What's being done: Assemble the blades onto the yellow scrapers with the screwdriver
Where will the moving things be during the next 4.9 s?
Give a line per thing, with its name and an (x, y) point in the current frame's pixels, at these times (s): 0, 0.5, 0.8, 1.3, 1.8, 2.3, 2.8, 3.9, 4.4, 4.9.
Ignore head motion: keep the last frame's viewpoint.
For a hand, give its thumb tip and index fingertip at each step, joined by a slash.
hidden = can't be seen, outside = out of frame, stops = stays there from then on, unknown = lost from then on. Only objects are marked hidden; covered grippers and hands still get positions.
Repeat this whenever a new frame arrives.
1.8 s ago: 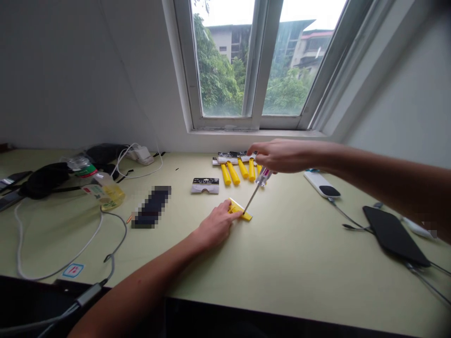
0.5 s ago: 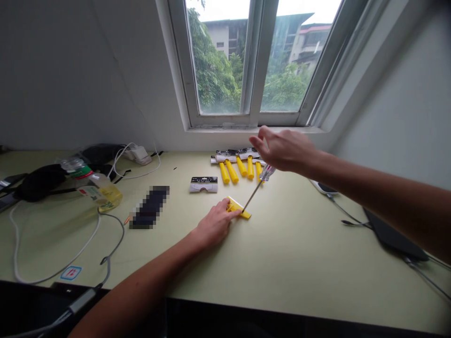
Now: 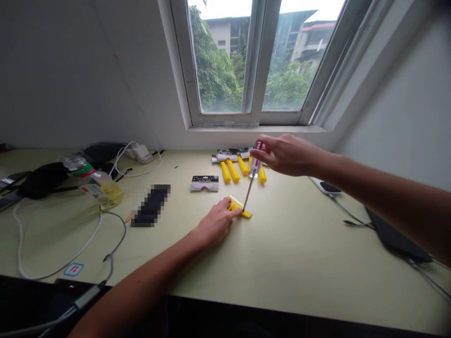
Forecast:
screwdriver with clear purple handle: (253, 177) (255, 178) (256, 179) (256, 176) (288, 159) (251, 189) (240, 196) (241, 204) (253, 195) hidden
yellow scraper handle: (237, 208) (237, 208) (237, 208) (237, 208) (234, 205) (224, 192) (218, 189) (219, 190) stops
flat yellow clamp plate: hidden hidden hidden hidden hidden (232, 209) (232, 209) (232, 206) (249, 203) (247, 203)
thin metal blade: hidden hidden hidden hidden hidden (236, 205) (235, 204) (251, 191) (253, 196) hidden
left hand: (231, 217)/(245, 212) (231, 216)/(244, 211) (231, 216)/(245, 211) (231, 217)/(245, 211) (228, 214)/(239, 207) (219, 203)/(227, 197) (214, 198)/(220, 191) (215, 198)/(222, 192) stops
right hand: (252, 154)/(257, 155) (256, 155)/(252, 150) (254, 153)/(254, 150) (258, 164)/(254, 157) (300, 136)/(302, 128) (247, 199)/(248, 197) (240, 211)/(237, 202) (239, 212)/(245, 215) (257, 206)/(254, 200) unknown

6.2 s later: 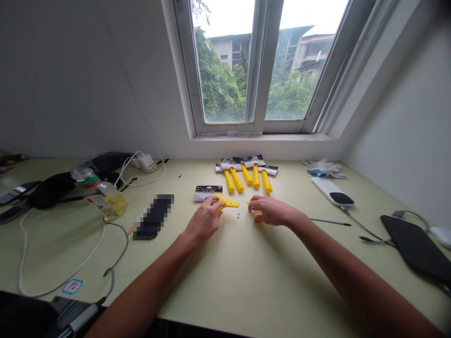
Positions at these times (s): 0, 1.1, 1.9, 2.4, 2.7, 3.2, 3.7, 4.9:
screwdriver with clear purple handle: (255, 212) (255, 201) (248, 204) (246, 208) (250, 209) (256, 193) (252, 200) (265, 188)
yellow scraper handle: (225, 203) (243, 208) (238, 211) (235, 210) (225, 201) (249, 206) (258, 215) (244, 218)
flat yellow clamp plate: (251, 206) (257, 215) stops
left hand: (220, 211)/(227, 205) (231, 220)/(241, 213) (229, 221)/(239, 216) (228, 221)/(238, 217) (221, 211)/(228, 205) (231, 217)/(241, 211) (237, 225)/(247, 221) (236, 219)/(240, 213)
right hand: (256, 221)/(252, 216) (247, 212)/(241, 206) (244, 213)/(247, 216) (244, 215)/(249, 218) (248, 213)/(253, 218) (246, 202)/(244, 200) (246, 210)/(239, 199) (249, 191)/(250, 192)

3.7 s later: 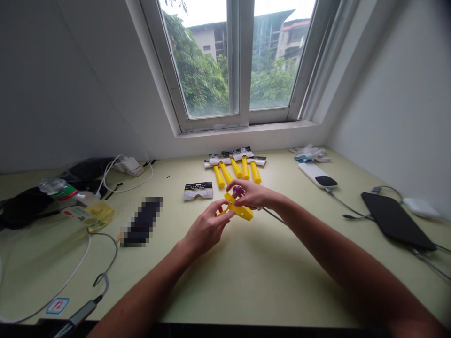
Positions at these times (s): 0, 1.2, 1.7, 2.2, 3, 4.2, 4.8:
screwdriver with clear purple handle: (240, 192) (250, 180) (302, 162) (300, 171) (297, 194) hidden (296, 223)
yellow scraper handle: (236, 209) (214, 217) (281, 208) (305, 205) (284, 196) stops
thin metal blade: (261, 198) (261, 198) (261, 198) (261, 198) (261, 198) hidden (270, 205)
left hand: (226, 219)/(236, 214) (223, 214)/(226, 208) (226, 246)/(230, 246) (226, 217)/(228, 222) (231, 209)/(231, 212) (228, 206)/(228, 211) (226, 175)/(223, 174)
right hand: (235, 204)/(227, 193) (233, 185)/(236, 186) (289, 169)/(291, 172) (293, 177)/(295, 175) (289, 199)/(290, 198) unknown

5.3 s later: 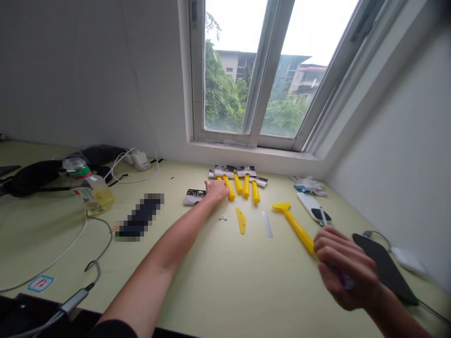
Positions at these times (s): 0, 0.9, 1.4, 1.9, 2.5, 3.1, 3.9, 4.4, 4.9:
screwdriver with clear purple handle: (289, 256) (291, 276) (290, 276) (290, 276) (290, 276) (290, 276) (290, 276) (290, 276) hidden
yellow scraper with blade: (218, 185) (204, 175) (226, 202) (228, 206) (223, 221) (271, 169) (223, 211) (211, 213) (234, 243)
black and white cardboard sleeve: (216, 174) (203, 163) (231, 178) (239, 178) (232, 207) (202, 193) (195, 187) stops
left hand: (226, 186)/(226, 186) (208, 179)/(209, 177) (224, 219)/(230, 212) (224, 218)/(226, 202) (218, 202)/(217, 195) (192, 190)/(192, 180) (208, 194)/(213, 194) (223, 211)/(217, 208) (229, 250)/(231, 242)

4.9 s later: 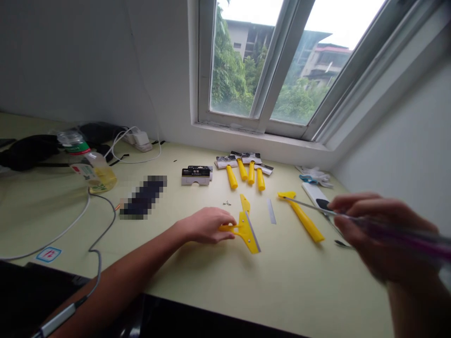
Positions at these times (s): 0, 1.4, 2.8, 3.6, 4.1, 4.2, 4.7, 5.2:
screwdriver with clear purple handle: hidden (265, 191) (257, 186) (258, 185) stops
yellow scraper with blade: (238, 230) (236, 237) (226, 218) stops
left hand: (234, 236)/(235, 229) (231, 244)/(242, 239) (227, 222)/(234, 222) stops

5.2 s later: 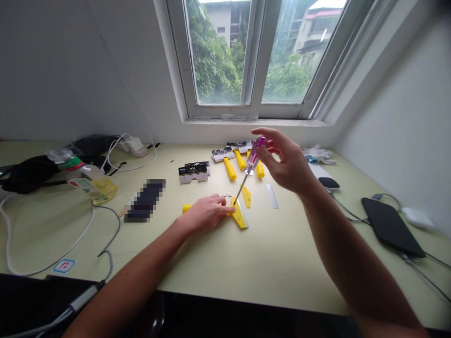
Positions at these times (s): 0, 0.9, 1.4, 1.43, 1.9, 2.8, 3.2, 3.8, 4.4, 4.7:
screwdriver with clear purple handle: (249, 170) (256, 173) (252, 175) (252, 175) (251, 175) (253, 175) (259, 185) (259, 184) stops
right hand: (256, 149)/(251, 137) (263, 154)/(259, 131) (256, 156)/(252, 136) (255, 156)/(252, 137) (255, 156)/(252, 137) (254, 154)/(255, 138) (263, 169)/(262, 162) unknown

